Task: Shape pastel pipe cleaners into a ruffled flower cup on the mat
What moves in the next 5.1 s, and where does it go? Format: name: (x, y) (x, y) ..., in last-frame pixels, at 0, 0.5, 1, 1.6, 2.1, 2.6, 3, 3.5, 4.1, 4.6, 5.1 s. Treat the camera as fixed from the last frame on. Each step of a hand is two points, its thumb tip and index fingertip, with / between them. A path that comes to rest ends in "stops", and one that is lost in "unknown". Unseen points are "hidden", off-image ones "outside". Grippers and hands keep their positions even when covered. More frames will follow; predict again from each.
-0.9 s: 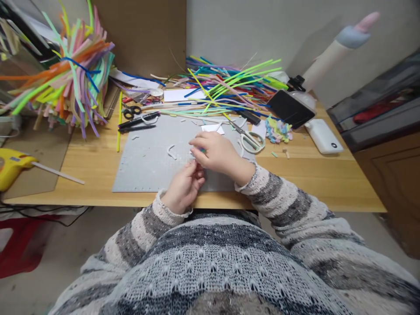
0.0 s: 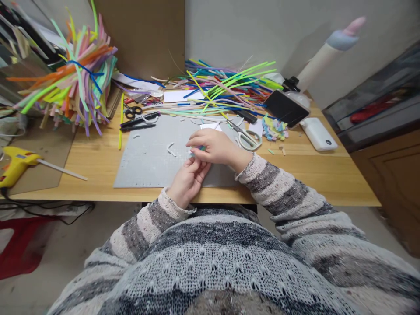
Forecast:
left hand: (199, 158)/(200, 155) (193, 153)/(198, 154) (199, 158)/(204, 158) (200, 159)/(201, 157) (193, 155)/(195, 155) (194, 157)/(198, 151) (190, 152)/(196, 150) (193, 155)/(195, 151) (180, 151)/(175, 146) (195, 166)/(195, 145) (198, 163)/(196, 159)
right hand: (192, 150)/(188, 149) (193, 133)/(186, 132) (191, 143)/(190, 146) (191, 144)/(190, 147) (192, 144)/(191, 148) (192, 145)/(191, 149) (191, 145)/(191, 148) (191, 145)/(191, 149) (224, 110)/(210, 104) (236, 135)/(223, 140) (196, 136)/(190, 136)

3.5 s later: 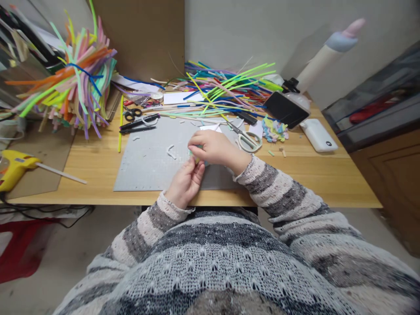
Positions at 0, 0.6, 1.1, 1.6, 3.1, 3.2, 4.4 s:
pastel striped pipe-cleaner flower cup on a white base: (200, 157) (205, 149) (206, 148) (203, 152) (198, 158) (198, 159) (199, 153)
left hand: (194, 157)/(196, 153) (180, 154)/(176, 148) (196, 169)/(196, 147) (199, 166)/(196, 162) (203, 164)/(204, 164) (203, 162)/(205, 166) (192, 169)/(186, 149)
right hand: (192, 147)/(191, 151) (225, 113)/(210, 106) (237, 137)/(224, 141) (197, 139)/(190, 138) (188, 147)/(192, 154) (188, 147)/(193, 154) (197, 134)/(193, 129)

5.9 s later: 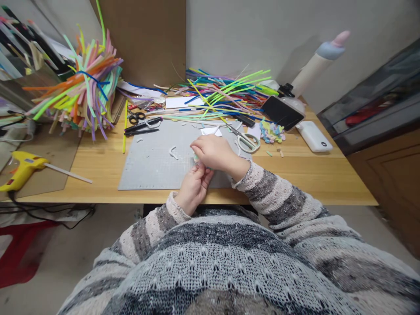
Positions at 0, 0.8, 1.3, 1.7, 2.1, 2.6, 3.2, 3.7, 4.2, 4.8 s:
pastel striped pipe-cleaner flower cup on a white base: (199, 158) (199, 159) (199, 159) (202, 157) (205, 155) (210, 152) (218, 160) stops
left hand: (203, 164)/(204, 162) (196, 153)/(196, 156) (198, 149)/(197, 158) (196, 147)/(194, 159) (196, 146)/(196, 156) (190, 138)/(191, 134) (224, 156)/(233, 155) (225, 159)/(233, 156) (225, 157)/(231, 155) (225, 156)/(230, 155)
right hand: (193, 148)/(193, 150) (194, 148)/(194, 150) (193, 148)/(194, 151) (193, 150)/(195, 152) (192, 149)/(195, 152) (228, 133)/(226, 132) (212, 168)/(212, 168) (210, 166)/(211, 168) (206, 165)/(209, 166) (204, 165)/(209, 176)

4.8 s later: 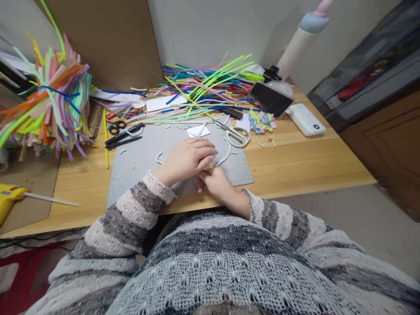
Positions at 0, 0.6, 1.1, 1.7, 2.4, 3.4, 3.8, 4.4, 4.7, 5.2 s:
pastel striped pipe-cleaner flower cup on a white base: (208, 163) (206, 164) (198, 155) (198, 155) (199, 154) (196, 154) stops
left hand: (212, 158)/(218, 155) (212, 158)/(219, 157) (196, 175)/(190, 125) (205, 170)/(198, 136) (203, 166)/(195, 141) (205, 169)/(195, 135) (205, 170)/(196, 138) (182, 162)/(179, 128) (200, 173)/(196, 129) (202, 170)/(194, 132)
right hand: (192, 171)/(199, 181) (210, 159)/(210, 160) (209, 171)/(204, 133) (197, 175)/(191, 142) (201, 172)/(194, 135) (195, 173)/(188, 143) (192, 174)/(188, 143) (212, 167)/(199, 124) (197, 176)/(189, 137) (194, 173)/(190, 140)

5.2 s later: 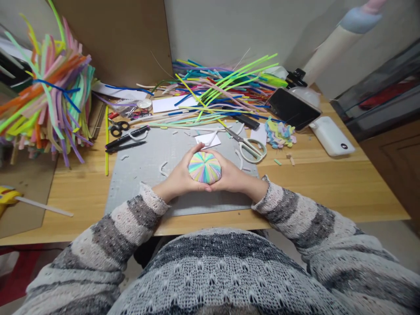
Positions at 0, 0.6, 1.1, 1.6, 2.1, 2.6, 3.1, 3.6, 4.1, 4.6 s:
left hand: (212, 192)/(204, 144) (209, 198)/(209, 145) (210, 198)/(208, 144) (214, 187)/(210, 149) (216, 186)/(209, 151) (203, 198)/(195, 139) (215, 191)/(207, 147) (215, 188)/(204, 150) (210, 191)/(198, 143) unknown
right hand: (202, 192)/(199, 152) (207, 196)/(202, 148) (204, 195)/(195, 152) (201, 189)/(197, 155) (200, 189)/(197, 158) (219, 190)/(206, 143) (202, 190)/(197, 155) (202, 188)/(197, 153) (212, 191)/(201, 143) (201, 189)/(196, 154)

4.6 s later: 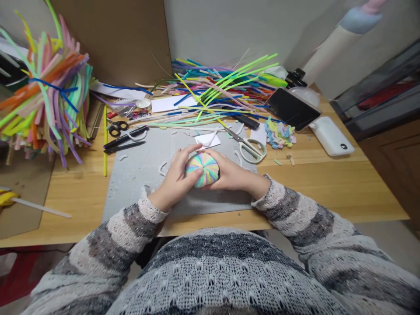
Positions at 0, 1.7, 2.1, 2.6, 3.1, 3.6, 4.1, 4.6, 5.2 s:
pastel striped pipe-cleaner flower cup on a white base: (203, 170) (200, 170) (200, 173) (201, 171) (197, 170) (199, 168) (198, 169) (201, 166) (208, 161)
right hand: (201, 190)/(196, 154) (202, 197)/(201, 141) (195, 197)/(188, 157) (191, 190)/(192, 161) (215, 190)/(206, 143) (194, 191)/(193, 154) (204, 201)/(196, 145) (200, 185)/(197, 150) (220, 152)/(206, 140)

